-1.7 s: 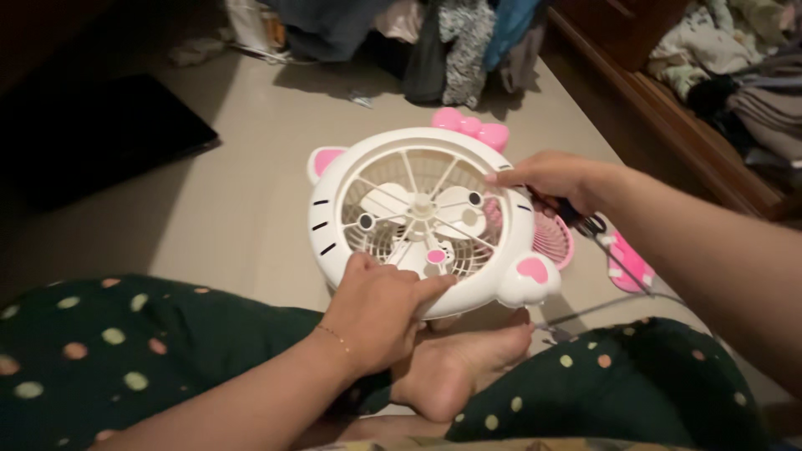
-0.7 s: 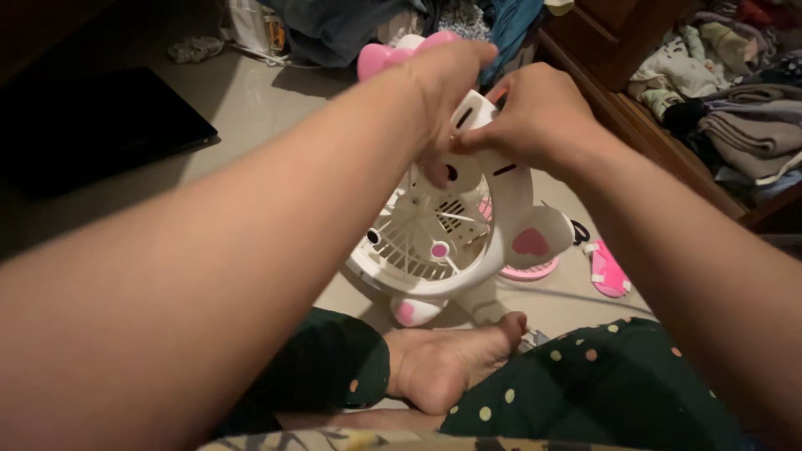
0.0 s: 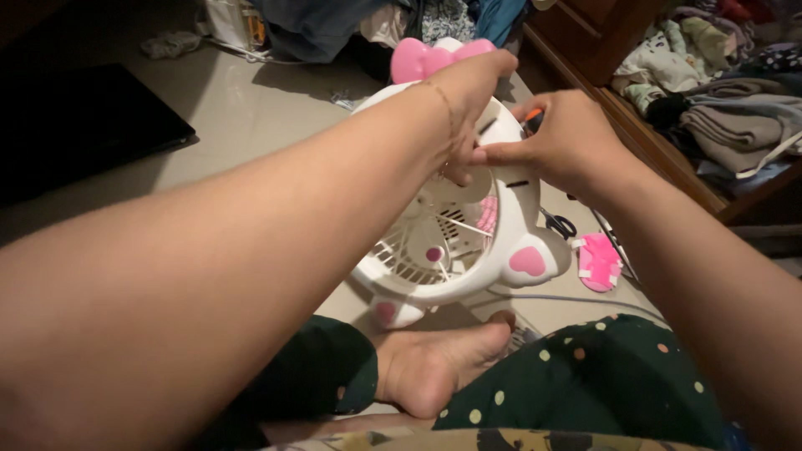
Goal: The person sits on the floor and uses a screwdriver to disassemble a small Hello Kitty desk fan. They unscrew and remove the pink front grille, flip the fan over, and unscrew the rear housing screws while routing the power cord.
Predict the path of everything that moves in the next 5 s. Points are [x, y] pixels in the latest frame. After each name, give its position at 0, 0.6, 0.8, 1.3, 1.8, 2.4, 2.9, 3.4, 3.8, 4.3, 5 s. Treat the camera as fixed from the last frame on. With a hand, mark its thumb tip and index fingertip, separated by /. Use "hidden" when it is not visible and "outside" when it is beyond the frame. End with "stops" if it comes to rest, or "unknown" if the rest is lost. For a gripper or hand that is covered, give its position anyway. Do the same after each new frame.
white Hello Kitty desk fan: [445, 200] [375, 178] [394, 175] [376, 175] [328, 220] [359, 218] [362, 222] stops
black and orange screwdriver: [535, 123] [558, 231] [538, 253] [466, 242] [478, 242] [515, 200] [538, 174] [546, 229] [553, 276] [490, 235] [445, 264]
round pink fan grille: [491, 213] [491, 213] [491, 213] [491, 213] [491, 213] [491, 213] [490, 167] [482, 188] [481, 217] [471, 213] [471, 213]
small white plastic cap: hidden hidden hidden hidden hidden hidden [495, 228] [493, 224] [499, 275] [499, 275] hidden
left hand: [506, 65]/[505, 104] [460, 46]/[447, 87] [464, 34]/[448, 80] [361, 141]/[379, 147] [263, 217]/[275, 212] [319, 262]/[323, 264] [330, 276]/[330, 280] [331, 281]/[331, 284] [332, 280]/[332, 282] [312, 269]/[278, 287] [384, 302]/[335, 310]
right hand: [483, 163]/[507, 133] [457, 215]/[477, 227] [450, 222]/[470, 224] [444, 258]/[447, 222] [449, 245]/[457, 235] [487, 222]/[482, 208] [516, 180]/[516, 168] [482, 225]/[491, 215] [498, 260]/[503, 241] [504, 196]/[510, 222] [448, 238]/[458, 253]

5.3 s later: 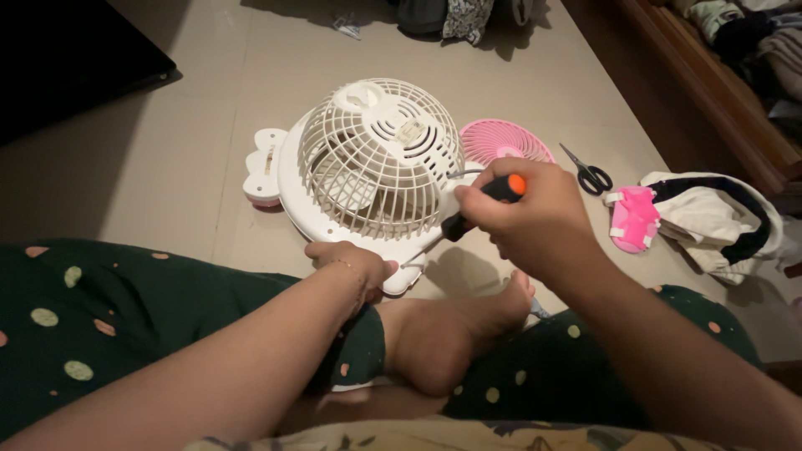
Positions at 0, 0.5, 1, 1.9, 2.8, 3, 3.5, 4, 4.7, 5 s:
white Hello Kitty desk fan: [370, 172] [372, 171] [372, 170] [363, 172] [348, 173] stops
black and orange screwdriver: [459, 224] [418, 227] [412, 227] [437, 228] [418, 234] [419, 231] [419, 229] [429, 238] [431, 237] [423, 235]
left hand: [394, 257]/[323, 264] [390, 261]/[332, 260] [390, 261]/[333, 254] [272, 169]/[265, 187] [374, 254]/[276, 179] stops
right hand: [463, 195]/[475, 211] [411, 231]/[425, 196] [384, 177]/[422, 210] [423, 223]/[443, 200] [406, 222]/[417, 189] [429, 239]/[428, 197] [403, 210]/[409, 190] [413, 232]/[415, 185] [410, 236]/[424, 195] [418, 239]/[414, 192]

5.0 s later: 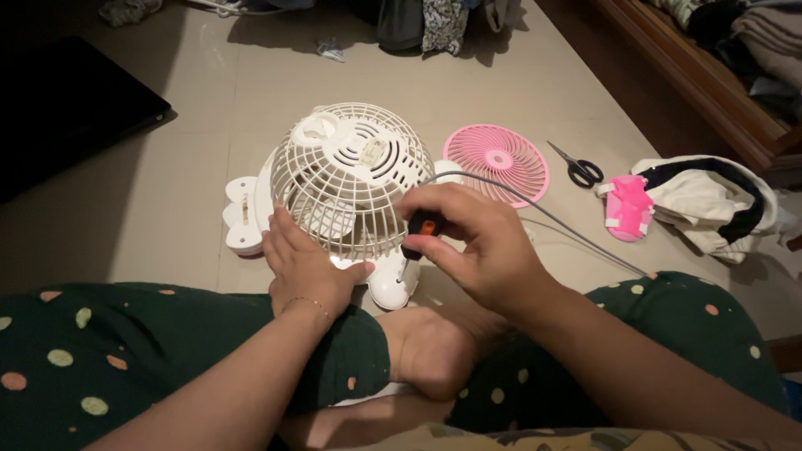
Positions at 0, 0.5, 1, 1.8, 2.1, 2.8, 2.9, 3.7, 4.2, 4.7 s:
black and orange screwdriver: [415, 244] [407, 248] [416, 238] [424, 241] [424, 246] [420, 238] [418, 240] [422, 236] [415, 231] [415, 224]
right hand: [411, 249]/[401, 204] [414, 243]/[399, 209] [441, 223]/[424, 194] [452, 231]/[434, 193] [439, 245]/[430, 205] [431, 237]/[422, 198] [426, 228]/[417, 195] [427, 216]/[418, 195] [431, 210]/[417, 186] [433, 203]/[419, 174]

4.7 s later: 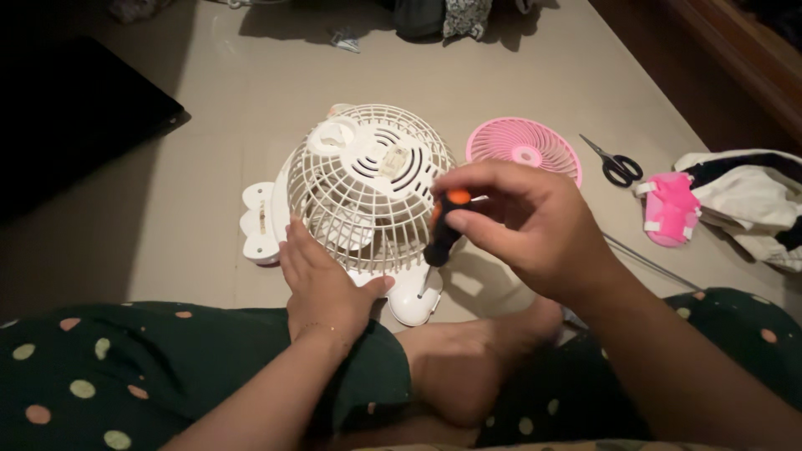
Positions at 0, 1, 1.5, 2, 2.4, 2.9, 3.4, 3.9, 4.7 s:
right hand: [459, 225]/[444, 193] [471, 225]/[453, 184] [474, 237]/[457, 168] [463, 241]/[447, 186] [465, 233]/[451, 187] [469, 233]/[448, 195] [470, 249]/[444, 207] [482, 242]/[450, 202] [458, 262]/[439, 207]

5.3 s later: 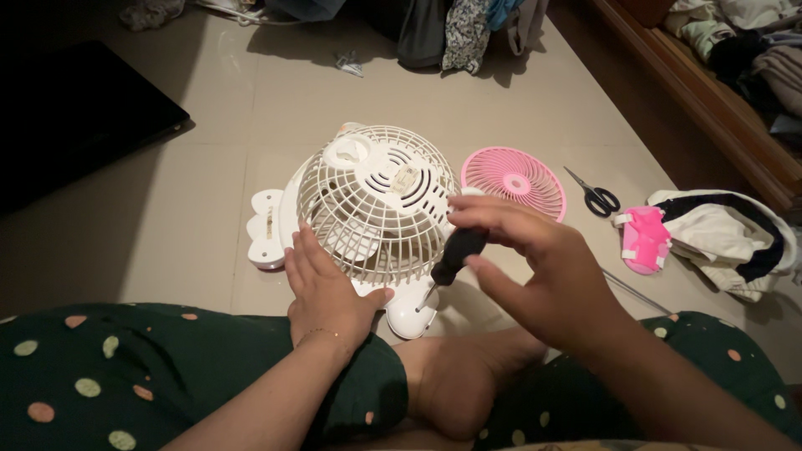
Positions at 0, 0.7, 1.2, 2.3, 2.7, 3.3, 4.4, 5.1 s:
black and orange screwdriver: [446, 268] [452, 281] [451, 275] [460, 279] [475, 274] [553, 219] [536, 261] [536, 229]
left hand: [390, 295]/[300, 226] [392, 295]/[299, 224] [390, 295]/[298, 225] [391, 296]/[299, 224] [390, 297]/[298, 225] [367, 293]/[292, 206] [332, 270]/[299, 256] [327, 264]/[312, 250]
right hand: [471, 271]/[457, 223] [469, 273]/[460, 234] [483, 267]/[477, 218] [475, 260]/[479, 232] [494, 259]/[487, 237] [571, 211]/[599, 177] [551, 252]/[572, 225] [547, 216]/[569, 192]

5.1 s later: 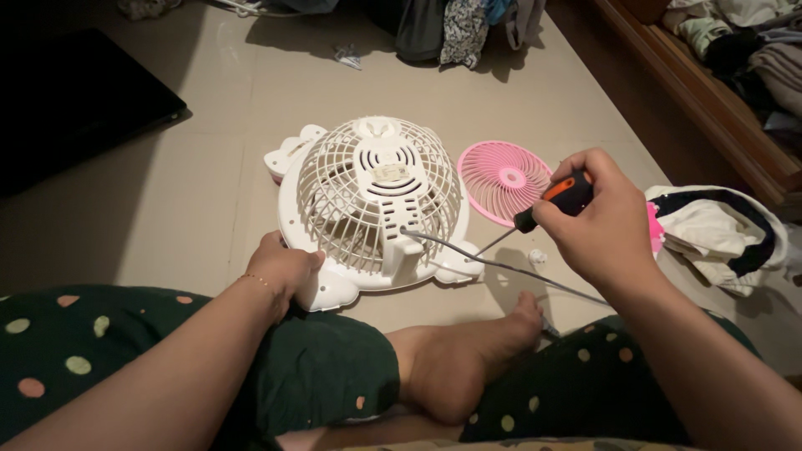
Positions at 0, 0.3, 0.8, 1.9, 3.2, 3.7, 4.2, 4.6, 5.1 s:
black and orange screwdriver: [529, 219] [510, 228] [494, 226] [500, 224] [499, 220] stops
left hand: [321, 254]/[307, 240] [321, 254]/[305, 240] [325, 251]/[296, 229] [325, 249]/[293, 226] [324, 245]/[308, 236] [303, 282]/[276, 270] [311, 285]/[292, 281] stops
right hand: [540, 206]/[561, 182] [519, 225]/[532, 194] [488, 192]/[501, 204] [498, 203]/[506, 195] [495, 184]/[501, 169] [502, 197]/[502, 165] [520, 193]/[519, 144] [507, 194]/[508, 151] [502, 194]/[512, 161]

